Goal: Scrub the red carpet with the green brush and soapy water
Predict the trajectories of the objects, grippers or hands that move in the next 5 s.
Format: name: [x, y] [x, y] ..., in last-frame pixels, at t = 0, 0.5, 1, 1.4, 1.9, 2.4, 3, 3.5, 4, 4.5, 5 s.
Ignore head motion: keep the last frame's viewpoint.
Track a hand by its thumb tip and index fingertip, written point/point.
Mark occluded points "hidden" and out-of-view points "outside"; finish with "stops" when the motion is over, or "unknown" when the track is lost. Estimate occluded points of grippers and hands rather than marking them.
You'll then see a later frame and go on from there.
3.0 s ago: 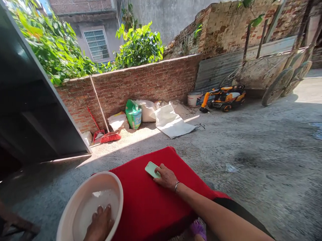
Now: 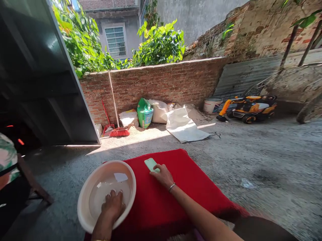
light green scrub brush: [152, 166] [170, 165] [174, 173] [178, 181] [213, 179] [215, 177] [141, 185] [166, 179] [163, 188] [157, 201] [203, 194]
right hand: [152, 172]/[152, 170] [166, 170]/[168, 168] unknown

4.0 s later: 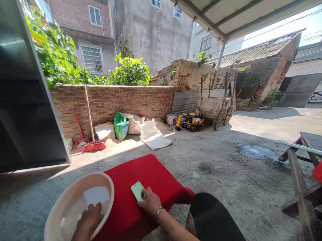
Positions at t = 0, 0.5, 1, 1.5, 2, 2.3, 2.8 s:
light green scrub brush: [139, 192] [134, 206] [168, 188] [135, 222] [166, 198] [124, 235] [168, 196]
right hand: [140, 205]/[140, 200] [136, 219]/[135, 212] [168, 194]/[168, 195] [141, 239]/[137, 228] [166, 208]/[167, 208] outside [167, 207]/[170, 207]

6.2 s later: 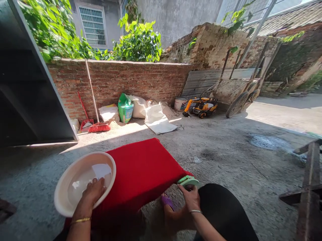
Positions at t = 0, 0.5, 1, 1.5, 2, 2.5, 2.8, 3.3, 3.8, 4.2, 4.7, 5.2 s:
light green scrub brush: [188, 181] [178, 180] [123, 197] [129, 189] [130, 186] [133, 168] [123, 170] [127, 167] [144, 161] [140, 168] [127, 173] [132, 169]
left hand: [100, 186]/[102, 185] [102, 187]/[104, 183] [105, 186]/[106, 182] [106, 186]/[108, 181] [106, 186]/[107, 182] [106, 186]/[107, 182] [104, 187]/[106, 183] stops
right hand: [179, 176]/[185, 184] [170, 182]/[176, 184] [129, 207]/[123, 199] [132, 198]/[129, 192] [132, 194]/[130, 189] [132, 175]/[132, 173] [119, 176]/[120, 172] [126, 173]/[127, 169] [140, 167]/[141, 164] [140, 175]/[140, 171] [128, 181]/[127, 175] [132, 175]/[131, 171]

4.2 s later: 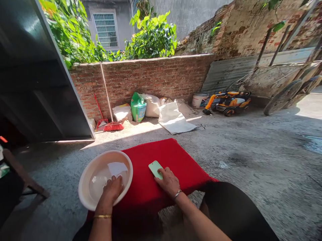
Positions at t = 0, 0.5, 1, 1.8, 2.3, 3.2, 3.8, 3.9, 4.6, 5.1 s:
light green scrub brush: [157, 170] [143, 174] [147, 170] [152, 182] [149, 191] [173, 181] [172, 183] [173, 183] [171, 178] [179, 174]
right hand: [157, 178]/[156, 173] [144, 182]/[143, 176] [148, 177]/[147, 173] [154, 192]/[151, 185] [153, 200]/[149, 192] [172, 189]/[170, 185] [172, 192]/[170, 187] [171, 191]/[169, 186] [170, 186]/[168, 182] [176, 179]/[175, 177]

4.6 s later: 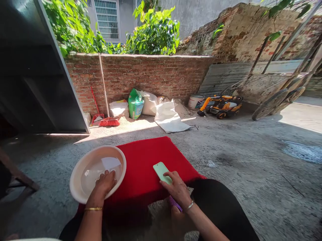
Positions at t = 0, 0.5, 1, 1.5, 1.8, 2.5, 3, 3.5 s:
light green scrub brush: [163, 173] [170, 170] [150, 170] [141, 174] [156, 166] [132, 164] [155, 150] [151, 152]
right hand: [161, 181]/[160, 177] [167, 175]/[167, 173] [151, 177]/[149, 173] [142, 182]/[140, 176] [155, 173]/[154, 169] [132, 170]/[131, 167] [155, 154]/[155, 153] [152, 157]/[151, 154]

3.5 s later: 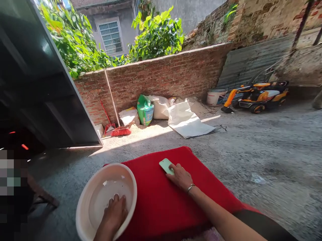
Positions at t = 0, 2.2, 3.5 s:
light green scrub brush: [168, 167] [196, 153] [168, 158]
right hand: [169, 173]/[168, 170] [189, 151]/[192, 152] [163, 161]/[166, 157]

